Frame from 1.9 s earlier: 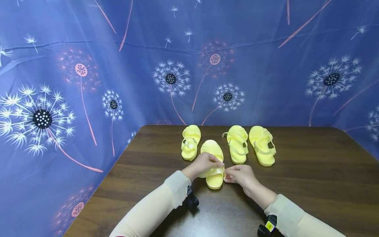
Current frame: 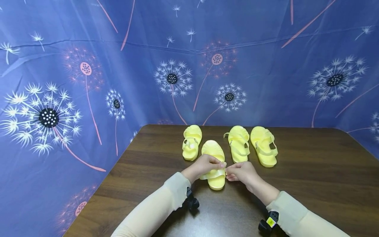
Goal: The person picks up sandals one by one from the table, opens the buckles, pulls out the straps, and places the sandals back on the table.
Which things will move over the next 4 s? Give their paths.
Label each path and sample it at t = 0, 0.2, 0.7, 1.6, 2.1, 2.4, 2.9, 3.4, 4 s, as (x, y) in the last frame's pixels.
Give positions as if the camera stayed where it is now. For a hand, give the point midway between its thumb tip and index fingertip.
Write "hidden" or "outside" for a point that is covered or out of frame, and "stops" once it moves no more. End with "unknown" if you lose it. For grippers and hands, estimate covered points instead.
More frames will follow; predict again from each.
right hand: (230, 172) (230, 171) (230, 176) (230, 175) (230, 172) (230, 174) (229, 174) (231, 171) (230, 164)

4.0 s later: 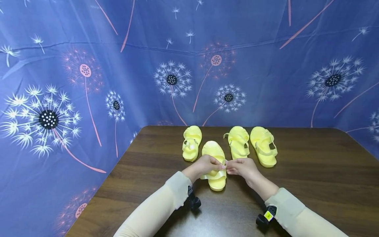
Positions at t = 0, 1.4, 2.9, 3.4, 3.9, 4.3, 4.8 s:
left hand: (228, 170) (224, 165) stops

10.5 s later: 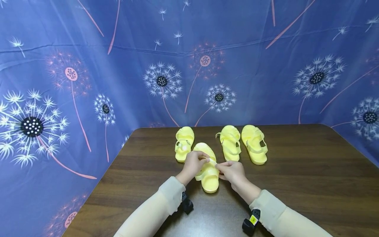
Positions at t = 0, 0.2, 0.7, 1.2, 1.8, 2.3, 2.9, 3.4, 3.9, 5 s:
yellow sandal: (207, 167) (207, 167) (208, 167) (207, 167) (206, 167) (206, 167) (205, 167) (205, 165) (206, 160) (207, 154)
left hand: (213, 161) (213, 162) (206, 156) (202, 150) (197, 161) (202, 174) (204, 179) (204, 177) (205, 172) (207, 165)
right hand: (221, 168) (222, 168) (223, 167) (221, 167) (221, 168) (219, 174) (218, 180) (218, 177) (218, 172) (218, 166)

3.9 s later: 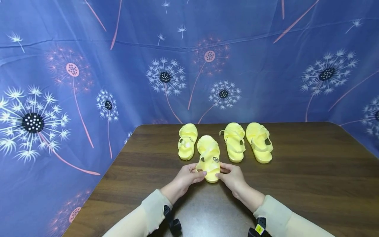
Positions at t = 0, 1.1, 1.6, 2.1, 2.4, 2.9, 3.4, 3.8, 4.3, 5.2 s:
yellow sandal: (210, 159) (210, 153) (211, 150) (211, 149) (210, 148) (211, 146) (211, 145) stops
left hand: (209, 170) (211, 163) (212, 160) (212, 159) (212, 158) (212, 156) (212, 155) (212, 153) (212, 152) (203, 143)
right hand: (222, 171) (222, 165) (223, 161) (223, 159) (224, 158) (225, 157) (224, 155) (223, 153) (224, 151) (219, 142)

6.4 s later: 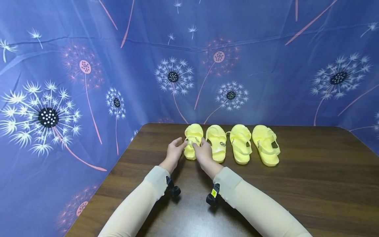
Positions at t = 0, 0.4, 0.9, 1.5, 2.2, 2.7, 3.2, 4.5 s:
yellow sandal: (193, 142) (193, 141) (193, 141) (192, 144) (191, 147) (191, 148) (190, 150) (191, 155)
left hand: (187, 140) (189, 143) (190, 146) (191, 149) (190, 152) (190, 154) (189, 156) (189, 162)
right hand: (202, 140) (199, 145) (197, 146) (198, 150) (199, 153) (199, 156) (198, 157) (199, 164)

